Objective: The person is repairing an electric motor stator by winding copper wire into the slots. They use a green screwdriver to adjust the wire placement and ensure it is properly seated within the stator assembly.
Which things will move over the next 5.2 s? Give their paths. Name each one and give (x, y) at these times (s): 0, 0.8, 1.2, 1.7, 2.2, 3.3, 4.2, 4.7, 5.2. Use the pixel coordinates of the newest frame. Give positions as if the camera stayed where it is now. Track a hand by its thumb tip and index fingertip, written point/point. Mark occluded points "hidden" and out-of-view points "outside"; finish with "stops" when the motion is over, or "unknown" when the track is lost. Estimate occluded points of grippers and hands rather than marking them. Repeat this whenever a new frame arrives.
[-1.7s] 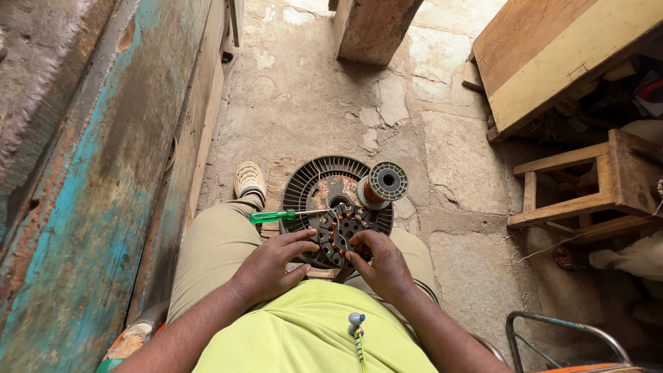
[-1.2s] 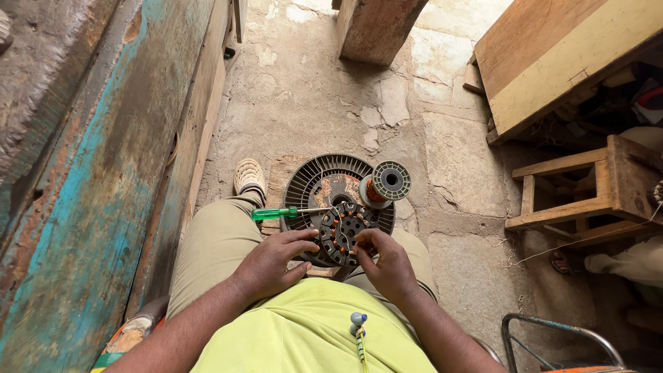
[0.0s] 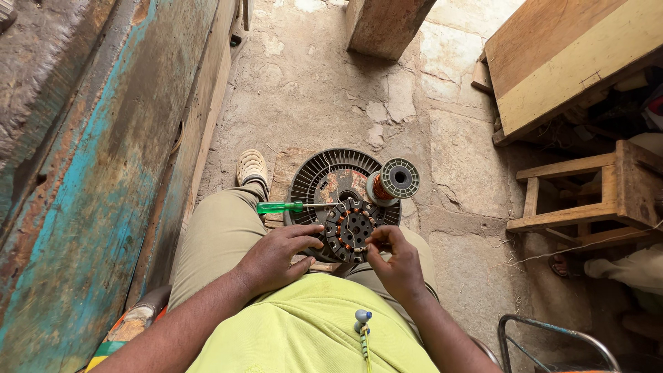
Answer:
thin pale lead wire: (347, 227) (348, 228) (349, 228) (349, 227) (349, 228) (348, 212) (347, 210) (349, 211) (354, 212)
left hand: (310, 262)/(318, 248) (310, 262)/(318, 248) (310, 262)/(318, 248) (311, 262)/(317, 248) (311, 263)/(320, 246) (353, 257)/(379, 241) (351, 257)/(372, 245) (351, 261)/(374, 245) (352, 257)/(381, 243)
right hand: (370, 247)/(375, 237) (378, 243)/(381, 236) (379, 250)/(383, 240) (364, 257)/(363, 244) (368, 255)/(371, 237) (433, 279)/(429, 265) (418, 276)/(413, 265) (412, 277)/(408, 264) (411, 277)/(405, 265)

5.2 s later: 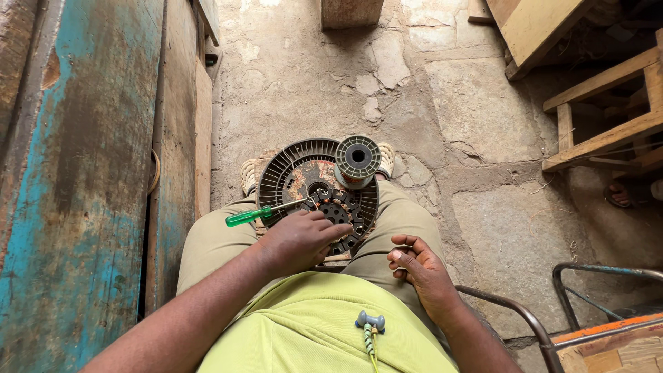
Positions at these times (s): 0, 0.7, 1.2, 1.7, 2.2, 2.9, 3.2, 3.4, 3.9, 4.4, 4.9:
left hand: (325, 249)/(350, 228) (329, 256)/(346, 238) (332, 253)/(345, 245) (335, 249)/(343, 240) (325, 242)/(339, 220) (331, 247)/(348, 232) (333, 250)/(350, 238) (336, 253)/(343, 243) (329, 243)/(339, 223) (321, 241)/(344, 225) (325, 247)/(350, 231)
right hand: (396, 253)/(393, 241) (390, 259)/(389, 246) (387, 260)/(387, 245) (384, 264)/(383, 247) (383, 265)/(383, 246) (381, 266)/(382, 247) stops

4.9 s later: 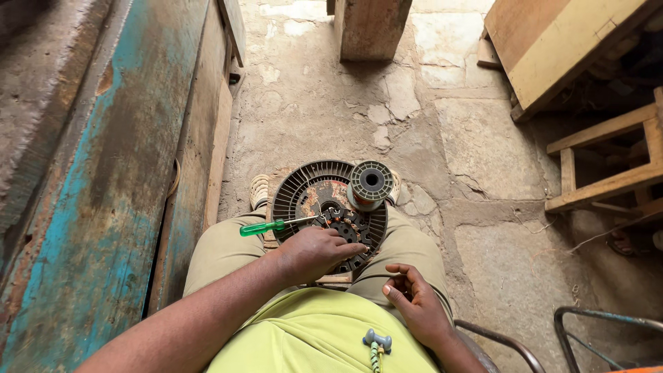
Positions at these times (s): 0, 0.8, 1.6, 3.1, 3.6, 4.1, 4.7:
thin pale lead wire: (324, 221) (324, 219) (323, 219) (333, 232) (333, 232) (333, 215) (331, 217)
left hand: (338, 262)/(364, 248) (334, 269)/(355, 257) (333, 269)/(346, 261) (333, 154)/(342, 144) (318, 174)/(326, 148) (335, 271)/(356, 247) (340, 266)/(356, 250)

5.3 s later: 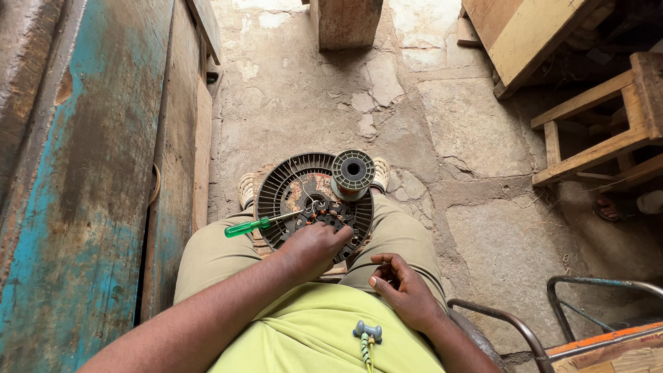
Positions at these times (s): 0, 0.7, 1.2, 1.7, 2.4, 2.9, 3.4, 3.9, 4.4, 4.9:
left hand: (330, 251)/(341, 238) (337, 249)/(346, 239) (317, 253)/(337, 225) (323, 260)/(342, 231) (324, 257)/(337, 241) (325, 254)/(339, 237) (319, 243)/(326, 226) (321, 258)/(336, 233) (322, 253)/(340, 232) (323, 255)/(332, 241)

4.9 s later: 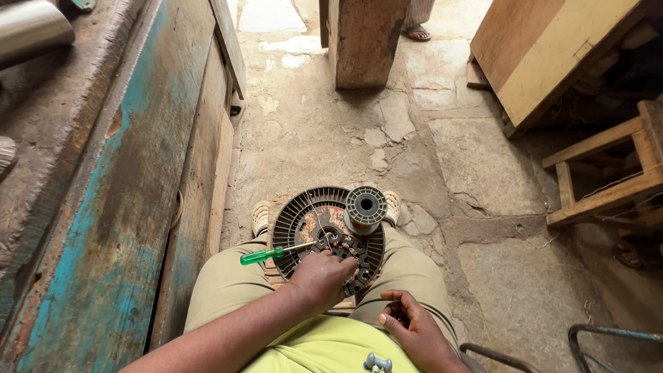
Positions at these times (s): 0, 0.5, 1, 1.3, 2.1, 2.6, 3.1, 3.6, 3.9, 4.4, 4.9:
left hand: (336, 286)/(345, 273) (336, 291)/(346, 275) (333, 294)/(344, 277) (333, 301)/(344, 274) (338, 297)/(338, 284) (343, 286)/(340, 279) (338, 283)/(325, 276) (336, 286)/(329, 285) (337, 289)/(331, 281) (333, 284)/(329, 279) (333, 284)/(334, 273)
right hand: (382, 318)/(382, 300) (382, 318)/(383, 300) (383, 317)/(383, 299) (382, 319)/(383, 300) (379, 320)/(379, 302) (380, 321)/(381, 303) (379, 321)/(380, 305) (385, 311)/(384, 299) (385, 304)/(384, 295) (385, 305)/(385, 296) (382, 312)/(383, 302)

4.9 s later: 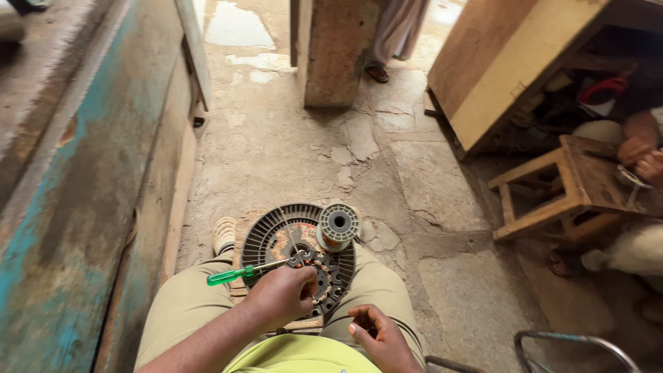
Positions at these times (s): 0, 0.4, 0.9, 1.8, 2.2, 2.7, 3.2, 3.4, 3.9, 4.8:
round motor stator with copper coils: (310, 280) (305, 279) (310, 280) (309, 278) (309, 283) (293, 279) (285, 285) stops
thin pale lead wire: (298, 254) (295, 257) (305, 267) (304, 276) (304, 280) (305, 271) (304, 277) stops
left hand: (307, 302)/(307, 291) (311, 310)/(316, 308) (292, 327)/(293, 318) (274, 316)/(280, 322) (254, 255)/(269, 269) (273, 264)/(257, 219) (277, 323)/(283, 286) (279, 323)/(286, 289) (279, 321)/(286, 298) (282, 322)/(288, 291)
right hand: (352, 328)/(352, 319) (358, 322)/(360, 307) (364, 294)/(371, 275) (321, 307)/(323, 282) (323, 307)/(322, 284) (318, 307)/(320, 277) (324, 298)/(325, 284) (313, 310)/(312, 290) (317, 309)/(313, 302) (312, 308)/(307, 300)

